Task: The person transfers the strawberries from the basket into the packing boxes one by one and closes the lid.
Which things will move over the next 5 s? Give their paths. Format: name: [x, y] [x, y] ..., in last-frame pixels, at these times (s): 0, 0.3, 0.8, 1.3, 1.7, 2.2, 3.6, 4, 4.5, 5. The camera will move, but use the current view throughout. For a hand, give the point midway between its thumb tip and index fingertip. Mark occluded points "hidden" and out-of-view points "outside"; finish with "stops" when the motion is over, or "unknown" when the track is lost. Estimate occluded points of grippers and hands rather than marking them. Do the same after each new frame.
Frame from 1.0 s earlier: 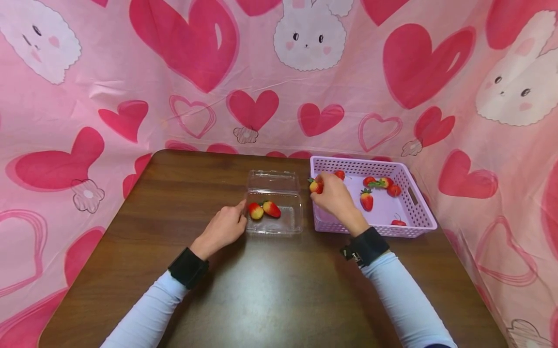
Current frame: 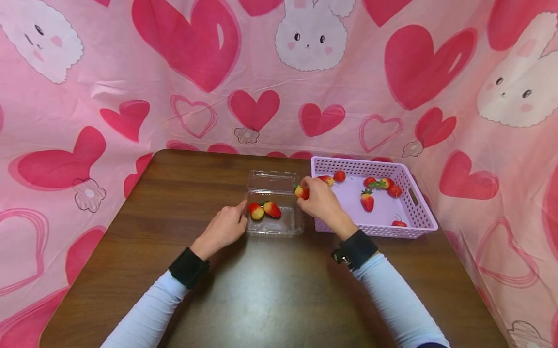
red and yellow strawberry: [302, 192] [299, 193] [292, 197] [288, 201] [285, 204] [284, 206] stops
right hand: [300, 194] [297, 196] [290, 201] [285, 205] [283, 207] [282, 210] [282, 212] [282, 212] [283, 212] [283, 206]

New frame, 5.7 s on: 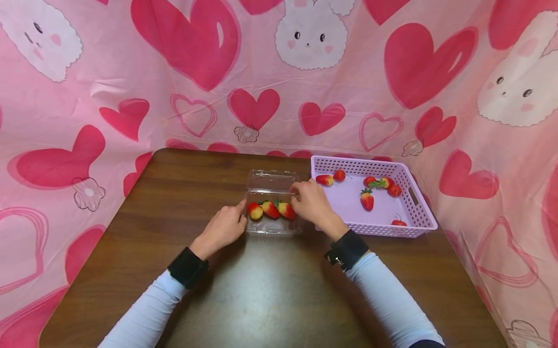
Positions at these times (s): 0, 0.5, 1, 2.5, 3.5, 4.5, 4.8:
right hand: [291, 197] [300, 192] [316, 190] [355, 197] [359, 198] [357, 204] [358, 205]

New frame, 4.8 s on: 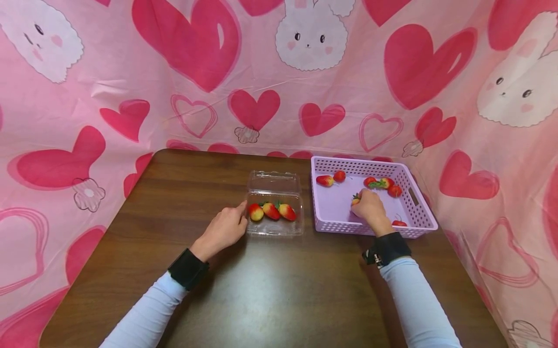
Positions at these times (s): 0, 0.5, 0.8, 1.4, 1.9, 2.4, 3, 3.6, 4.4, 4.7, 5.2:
red and yellow strawberry: [357, 202] [355, 203] [355, 202] [355, 200] [354, 198] [352, 196] [348, 192] [341, 186] [324, 186] [317, 190] [308, 194]
right hand: [358, 205] [356, 206] [356, 205] [355, 205] [354, 203] [351, 200] [347, 194] [341, 189] [324, 188] [316, 191] [306, 196]

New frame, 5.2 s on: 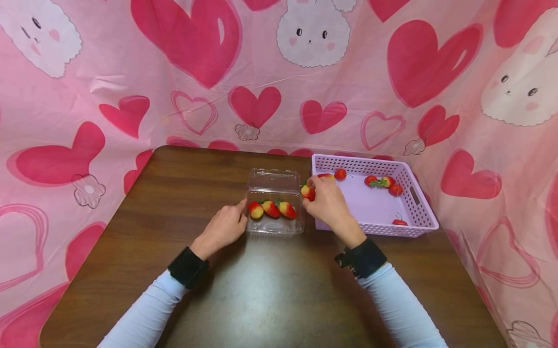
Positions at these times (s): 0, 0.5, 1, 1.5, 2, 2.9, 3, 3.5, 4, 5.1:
red and yellow strawberry: [308, 192] [296, 202] [287, 213] [284, 217] [282, 219] stops
right hand: [306, 195] [293, 204] [284, 216] [280, 221] [279, 223] [279, 225] [279, 225] [281, 225] [281, 224] [280, 219]

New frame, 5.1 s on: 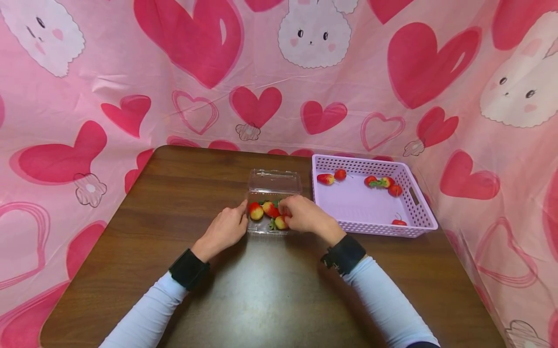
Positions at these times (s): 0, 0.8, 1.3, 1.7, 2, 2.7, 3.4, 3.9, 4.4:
right hand: [281, 219] [293, 209] [304, 205] [317, 203] [326, 203] [357, 205] [385, 210] [387, 217] [390, 219]

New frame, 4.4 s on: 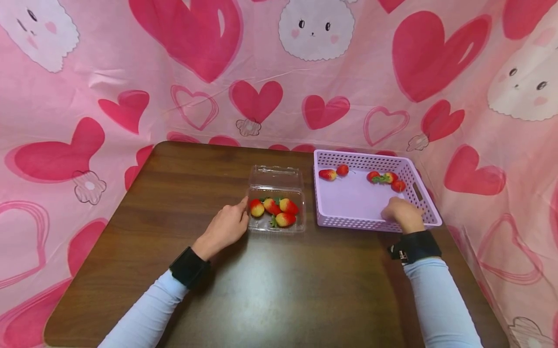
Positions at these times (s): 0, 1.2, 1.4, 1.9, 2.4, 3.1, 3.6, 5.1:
red strawberry: hidden hidden hidden hidden [372, 213] [363, 199] [355, 194] [330, 189]
right hand: [393, 216] [386, 216] [385, 216] [378, 217] [374, 212] [363, 200] [354, 193] [328, 187]

